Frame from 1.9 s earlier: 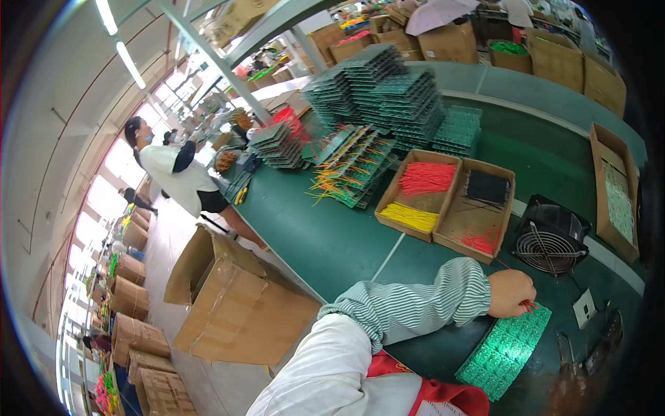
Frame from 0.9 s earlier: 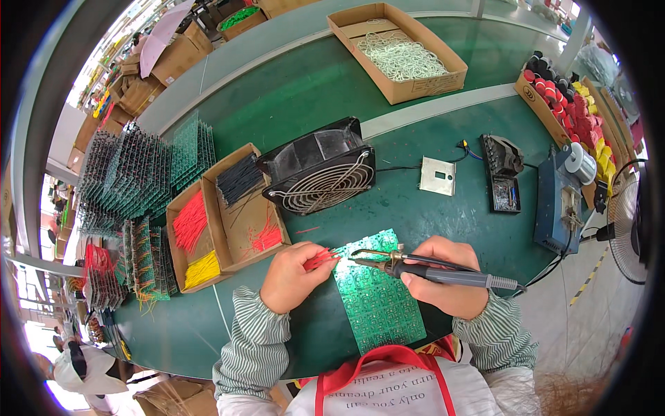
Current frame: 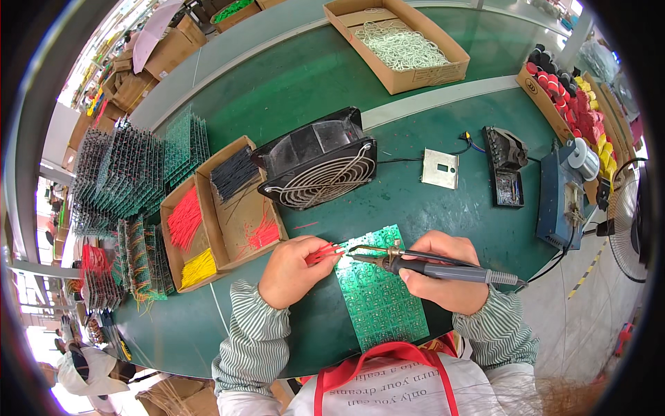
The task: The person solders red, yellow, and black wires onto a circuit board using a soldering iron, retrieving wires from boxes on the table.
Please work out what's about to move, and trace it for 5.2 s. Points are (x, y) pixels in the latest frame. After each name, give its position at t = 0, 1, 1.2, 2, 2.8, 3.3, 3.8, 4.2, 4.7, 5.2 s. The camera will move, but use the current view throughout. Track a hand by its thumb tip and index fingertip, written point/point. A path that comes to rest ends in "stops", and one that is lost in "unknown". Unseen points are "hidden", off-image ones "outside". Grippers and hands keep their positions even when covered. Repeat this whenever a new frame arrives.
grey soldering iron: (436, 270) (460, 268) (456, 265) (472, 266) (474, 259) (486, 259) (484, 257) (488, 258) (465, 295) (444, 297)
bunch of red wires: hidden (336, 249) (340, 247) (278, 221) (356, 243) (367, 234) (377, 234) (377, 234) (316, 282) (326, 281)
right hand: (405, 274)/(412, 260) (430, 273)/(437, 259) (427, 269)/(435, 256) (446, 270)/(452, 257) (450, 262)/(455, 251) (464, 262)/(470, 253) (460, 259)/(464, 248) (467, 261)/(472, 249) (442, 296)/(450, 285) (415, 300)/(423, 288)

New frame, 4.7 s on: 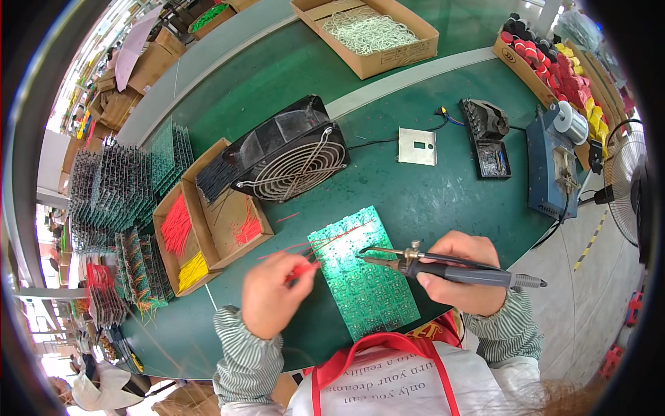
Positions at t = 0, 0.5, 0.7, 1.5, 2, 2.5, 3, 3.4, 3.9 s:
grey soldering iron: (450, 272) (428, 276) (426, 273) (446, 268) (446, 267) (464, 264) (461, 261) (474, 261) (472, 263)
bunch of red wires: (299, 271) (310, 270) (311, 269) (326, 261) (329, 261) (327, 256) (349, 251) (308, 230) (349, 248)
left hand: (310, 269)/(303, 266) (324, 270)/(317, 266) (324, 270)/(317, 266) (338, 265)/(332, 260) (340, 265)/(334, 260) (331, 256)/(325, 252) (359, 255)/(352, 250) (308, 233)/(302, 230) (356, 259)/(349, 247)
right hand: (425, 275)/(432, 263) (397, 281)/(404, 268) (396, 280)/(404, 266) (420, 273)/(426, 260) (419, 271)/(426, 259) (437, 269)/(443, 257) (435, 266)/(441, 253) (449, 265)/(455, 252) (446, 267)/(453, 253)

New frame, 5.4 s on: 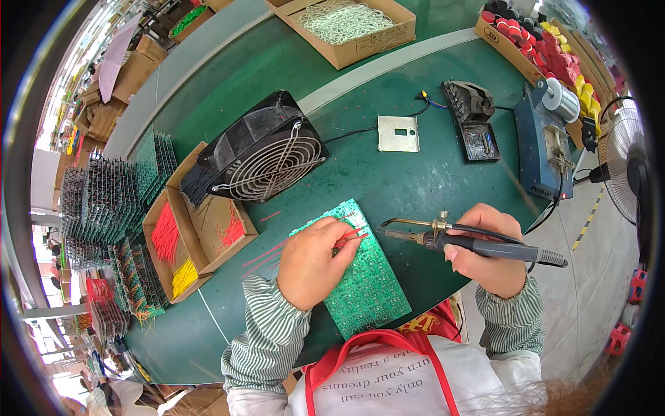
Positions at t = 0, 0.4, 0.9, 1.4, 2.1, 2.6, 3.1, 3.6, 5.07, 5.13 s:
grey soldering iron: (475, 245) (455, 280) (421, 293) (428, 290) (441, 285) (448, 285) (462, 281) (462, 276) (475, 274) (476, 275)
bunch of red wires: (347, 238) (277, 266) (309, 286) (305, 287) (329, 279) (313, 283) (342, 271) (340, 271) (327, 264) (305, 256)
left hand: (356, 244)/(349, 238) (287, 267)/(282, 266) (322, 286)/(315, 283) (312, 289)/(306, 285) (338, 282)/(330, 279) (318, 280)/(313, 277) (351, 274)/(343, 271) (350, 274)/(343, 270) (335, 270)/(330, 262) (310, 257)/(308, 251)
right hand: (450, 250)/(457, 237) (431, 283)/(440, 269) (395, 299)/(400, 285) (404, 296)/(412, 283) (415, 291)/(422, 278) (423, 289)/(433, 277) (437, 285)/(444, 271) (436, 283)/(444, 270) (451, 278)/(457, 265) (453, 279)/(459, 266)

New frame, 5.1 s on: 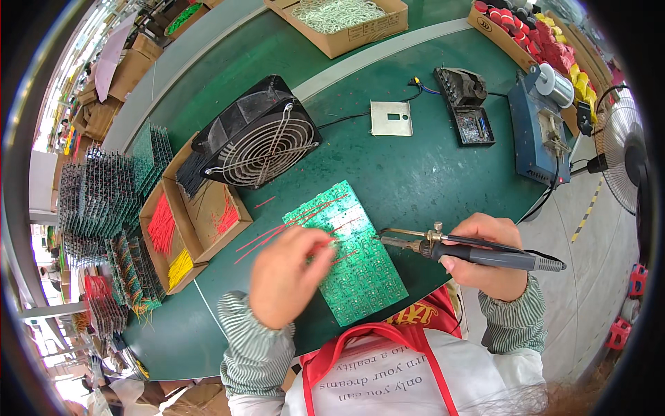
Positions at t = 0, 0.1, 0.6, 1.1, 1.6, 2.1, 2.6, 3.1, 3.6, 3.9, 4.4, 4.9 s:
grey soldering iron: (472, 254) (473, 255) (473, 252) (476, 249) (463, 284) (430, 297) (434, 294) (449, 290) (448, 286) (447, 287) (468, 286) (467, 283)
bunch of red wires: (320, 248) (297, 239) (354, 247) (352, 245) (291, 282) (313, 293) (317, 292) (331, 288) (334, 286) (333, 286) (260, 265) (350, 282)
left hand: (328, 254)/(323, 245) (302, 240)/(300, 234) (364, 249)/(356, 245) (362, 249)/(354, 246) (288, 281)/(284, 276) (327, 295)/(318, 291) (328, 296)/(320, 293) (339, 291)/(333, 287) (342, 290)/(335, 287) (341, 289)/(336, 285) (264, 269)/(259, 264) (357, 283)/(350, 282)
right hand: (446, 258)/(453, 245) (449, 260)/(455, 247) (449, 258)/(456, 244) (451, 254)/(459, 241) (438, 286)/(448, 273) (404, 306)/(411, 293) (410, 301)/(419, 287) (425, 296)/(434, 284) (424, 293)/(434, 280) (422, 294)/(432, 281) (443, 292)/(453, 279) (441, 288)/(451, 277)

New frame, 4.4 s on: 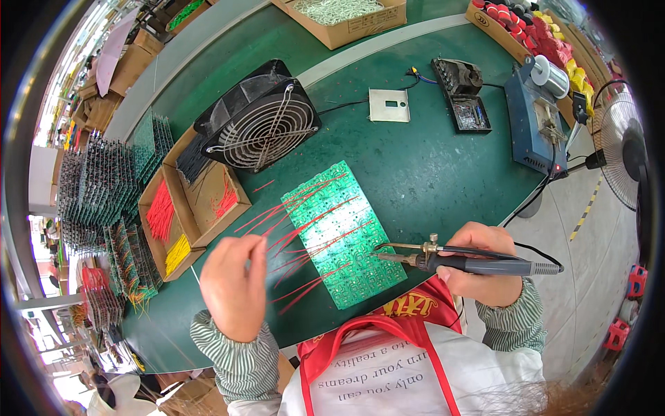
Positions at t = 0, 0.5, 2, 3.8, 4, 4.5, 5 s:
grey soldering iron: (468, 264) (466, 262) (484, 254) (466, 189) (473, 200) (477, 211) (476, 213)
bunch of red wires: (258, 243) (348, 264) (370, 253) hidden hidden hidden hidden
left hand: (262, 247)/(256, 242) (355, 265)/(347, 264) (373, 254)/(366, 252) (171, 205)/(168, 206) (168, 205)/(162, 208) (155, 215)/(155, 218) (160, 208)/(159, 210)
right hand: (442, 270)/(452, 257) (440, 267)/(450, 256) (458, 258)/(467, 247) (463, 190)/(471, 184) (462, 198)/(471, 194) (469, 211)/(475, 201) (469, 215)/(476, 204)

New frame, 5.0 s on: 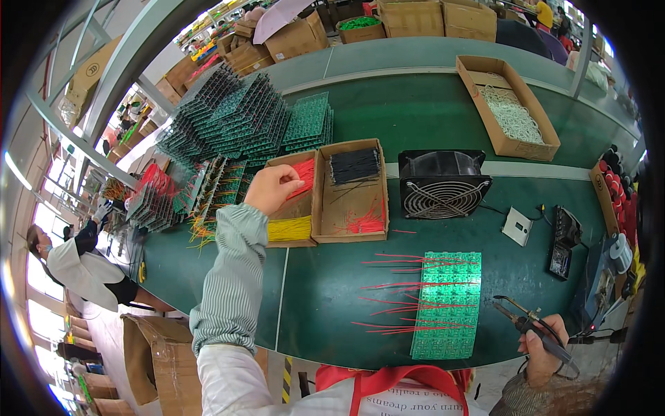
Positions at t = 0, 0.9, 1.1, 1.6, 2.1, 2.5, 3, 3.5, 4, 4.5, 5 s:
grey soldering iron: (536, 333) (525, 352) (518, 366) (491, 383) (488, 378) (495, 379) (505, 379) (501, 376) (515, 380) (513, 378) (522, 380)
small bunch of red wires: (295, 185) (264, 284) (359, 314) (411, 344) (409, 345) (408, 345) (428, 347) (427, 346) (435, 332) (442, 346) (441, 318)
left hand: (303, 184)/(299, 184) (306, 292)/(308, 292) (359, 317)/(358, 313) (412, 348)/(410, 343) (411, 349)/(408, 344) (412, 348)/(407, 345) (426, 347)/(424, 344) (425, 348)/(423, 345) (431, 335)/(431, 330) (441, 348)/(439, 344) (443, 336)/(443, 332)
right hand: (532, 332)/(539, 327) (511, 351)/(521, 343) (502, 364)/(513, 355) (473, 382)/(483, 375) (470, 377)/(479, 371) (478, 378)/(488, 372) (487, 379)/(497, 373) (485, 376)/(495, 370) (499, 378)/(509, 372) (497, 377)/(507, 370) (507, 379)/(517, 371)

